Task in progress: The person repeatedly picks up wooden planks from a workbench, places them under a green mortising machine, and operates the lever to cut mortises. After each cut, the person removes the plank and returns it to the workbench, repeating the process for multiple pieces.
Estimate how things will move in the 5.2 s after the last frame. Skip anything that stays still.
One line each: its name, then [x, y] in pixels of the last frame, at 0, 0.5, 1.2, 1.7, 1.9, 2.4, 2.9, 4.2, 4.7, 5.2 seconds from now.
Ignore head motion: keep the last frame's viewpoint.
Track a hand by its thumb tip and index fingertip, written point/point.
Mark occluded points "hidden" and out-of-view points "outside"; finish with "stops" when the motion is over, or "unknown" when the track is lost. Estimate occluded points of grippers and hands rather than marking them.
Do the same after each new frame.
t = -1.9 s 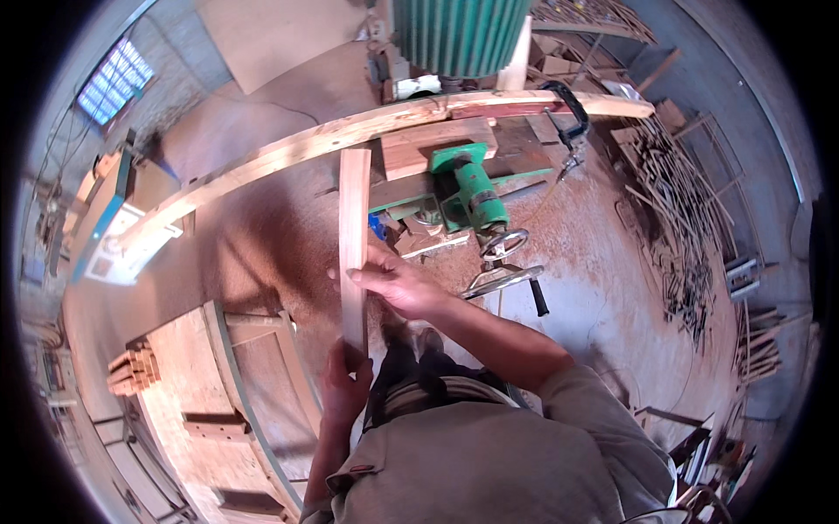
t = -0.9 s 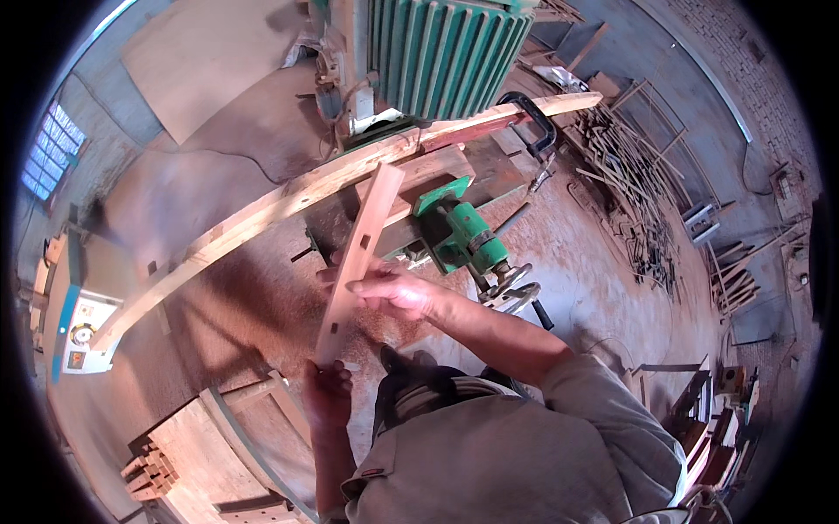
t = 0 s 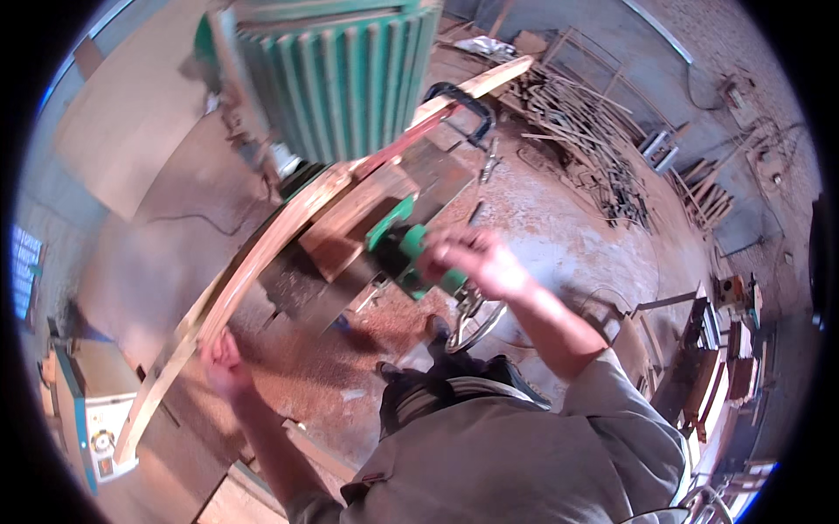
wooden plank with mortise holes: [265, 249] [247, 326] [247, 328] [245, 295] [246, 283] [267, 256] [288, 241] [290, 235] [291, 243] [288, 242]
metal air blow gun: [489, 162] [483, 168] [501, 125] [479, 144] [484, 157] [492, 160] stops
left hand: [200, 346]/[205, 333] [213, 415]/[218, 397] [213, 418]/[216, 401] [196, 372]/[206, 362] [194, 350]/[196, 339] [207, 310]/[212, 301] [232, 293]/[238, 288] stops
right hand: [439, 248]/[427, 250] [495, 157]/[491, 149] [507, 126]/[503, 135] [496, 150]/[487, 139] [495, 160]/[486, 153] [513, 141]/[508, 130] [502, 199]/[495, 191] unknown

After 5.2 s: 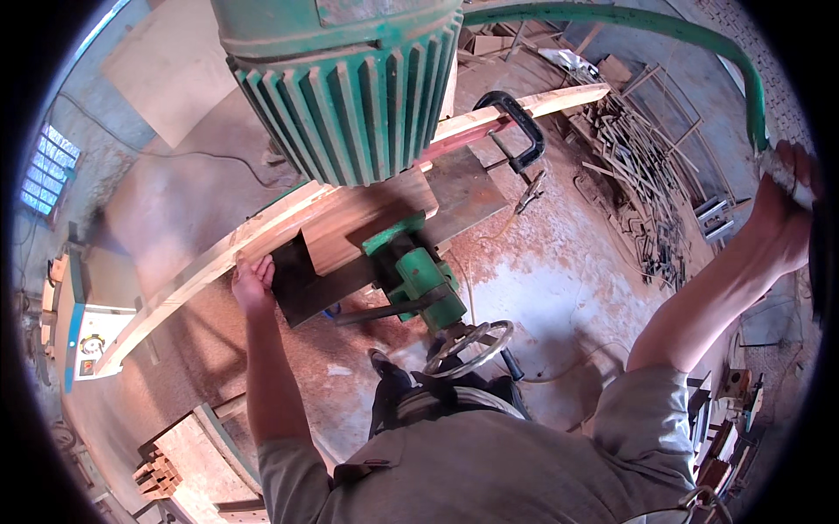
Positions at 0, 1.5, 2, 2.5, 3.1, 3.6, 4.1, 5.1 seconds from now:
wooden plank with mortise holes: [302, 220] [303, 215] [305, 218] [305, 218] [306, 220] [166, 299] [277, 295] [286, 224]
metal vise clamp lever: [376, 313] [376, 313] [376, 313] [376, 313] [486, 263] [477, 263] stops
left hand: [240, 255]/[249, 252] [242, 252]/[251, 253] [240, 251]/[259, 249] [260, 244]/[269, 238] [262, 248]/[271, 243] [144, 310]/[142, 301] [230, 364]/[253, 353] [219, 264]/[222, 258]

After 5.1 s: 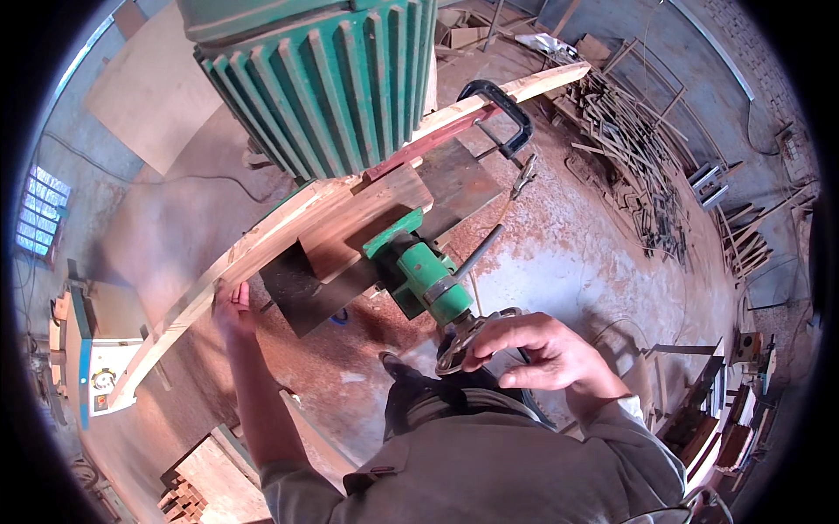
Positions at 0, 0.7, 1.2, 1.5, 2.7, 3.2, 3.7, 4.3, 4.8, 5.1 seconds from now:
wooden plank with mortise holes: [283, 236] [295, 231] [301, 229] [305, 233] [299, 229] [300, 227] [296, 233] [297, 233] [299, 229] [297, 223]
long green feed lever with white handle: hidden hidden hidden hidden hidden hidden hidden [678, 144] [634, 199] [700, 87]
metal vise clamp lever: [478, 252] [478, 252] [481, 247] [372, 318] [382, 313] stops
left hand: [220, 283]/[222, 276] [240, 273]/[241, 267] [243, 268]/[243, 265] [249, 270]/[248, 267] [243, 272]/[248, 268] [243, 272]/[245, 266] [243, 277]/[244, 269] [241, 277]/[243, 270] [243, 271]/[247, 264] [241, 268]/[249, 262]
right hand: [496, 377]/[474, 349] [522, 252]/[520, 235] [516, 193]/[493, 200] [328, 336]/[348, 333] unknown

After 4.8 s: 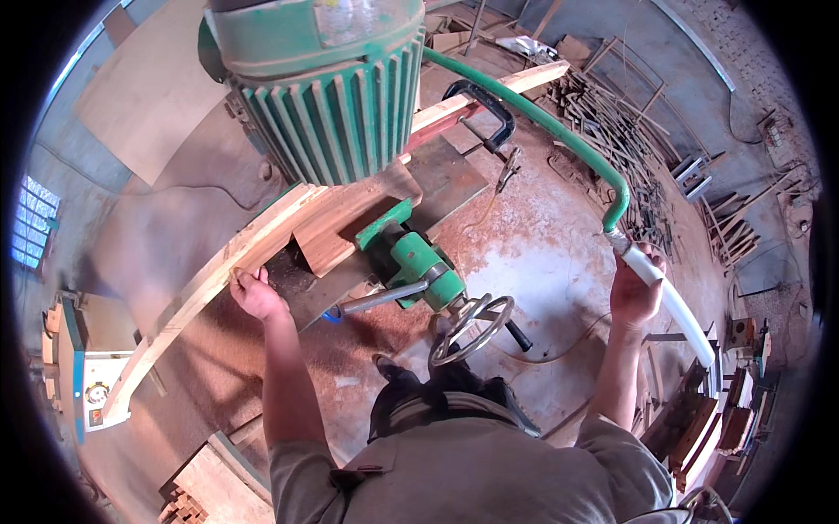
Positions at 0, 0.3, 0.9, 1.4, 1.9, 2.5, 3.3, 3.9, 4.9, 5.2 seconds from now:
wooden plank with mortise holes: [291, 229] [289, 224] [296, 221] [278, 240] [240, 406] outside outside stops
long green feed lever with white handle: [613, 181] [668, 71] hidden hidden hidden hidden hidden hidden hidden hidden
metal vise clamp lever: [381, 297] [381, 297] [370, 308] [468, 241] stops
left hand: [238, 270]/[241, 263] [236, 267]/[243, 262] [246, 257]/[251, 255] [219, 282]/[226, 277] [187, 451]/[184, 438] outside outside outside [313, 520]/[303, 508] [275, 506]/[267, 488]
right hand: [667, 283]/[661, 261] [766, 182]/[751, 163] [347, 328]/[343, 292] [526, 194]/[517, 199] [333, 400]/[300, 375] [302, 517]/[279, 511] [292, 456]/[286, 449] [317, 454]/[313, 446] [312, 519]/[302, 506] [361, 475]/[352, 461]

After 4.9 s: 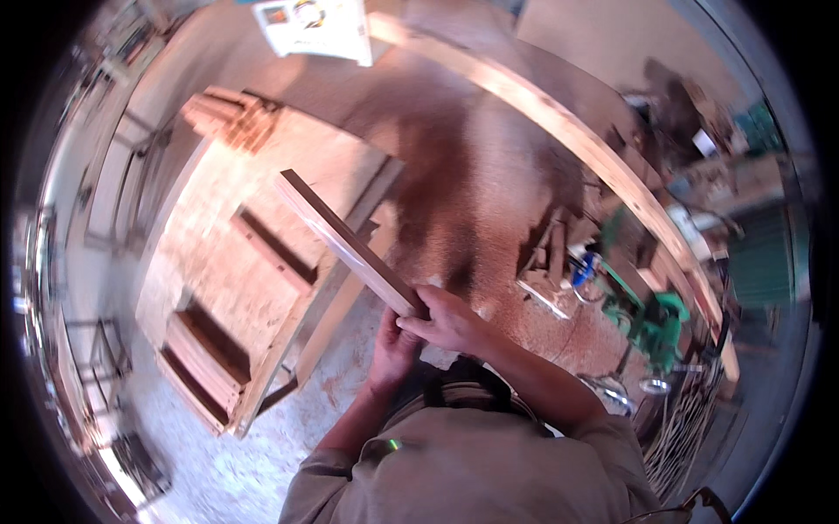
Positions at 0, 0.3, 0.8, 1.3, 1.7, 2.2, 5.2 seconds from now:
reddish wooden plank: [351, 245] [583, 330] [672, 260] [661, 225] [672, 241] stops
metal vise clamp lever: [678, 359] [678, 359] [678, 359] [678, 359] [678, 359] [675, 358] [637, 316]
left hand: [416, 321]/[415, 302] [444, 273]/[448, 255] [578, 183]/[585, 181] [594, 163]/[598, 167] [611, 186]/[611, 188] [615, 188]/[612, 188] [619, 190]/[613, 193]
right hand: [411, 319]/[419, 300] [542, 363]/[542, 348] [687, 383]/[684, 375] [664, 402]/[658, 398] [661, 400]/[657, 396] [693, 366]/[687, 357] unknown

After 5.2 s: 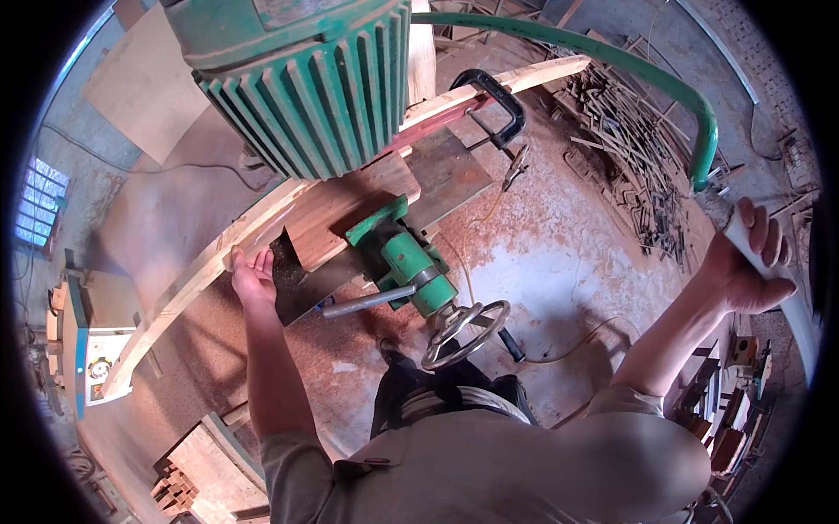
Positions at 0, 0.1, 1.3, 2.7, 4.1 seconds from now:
reddish wooden plank: [291, 212] [291, 212] [297, 205] [259, 289] [251, 331]
metal air blow gun: [515, 166] [515, 166] [515, 166] [515, 166] [546, 154]
left hand: [234, 248]/[243, 243] [234, 248]/[244, 243] [255, 237]/[259, 233] [257, 318]/[236, 301] [194, 402]/[202, 387]

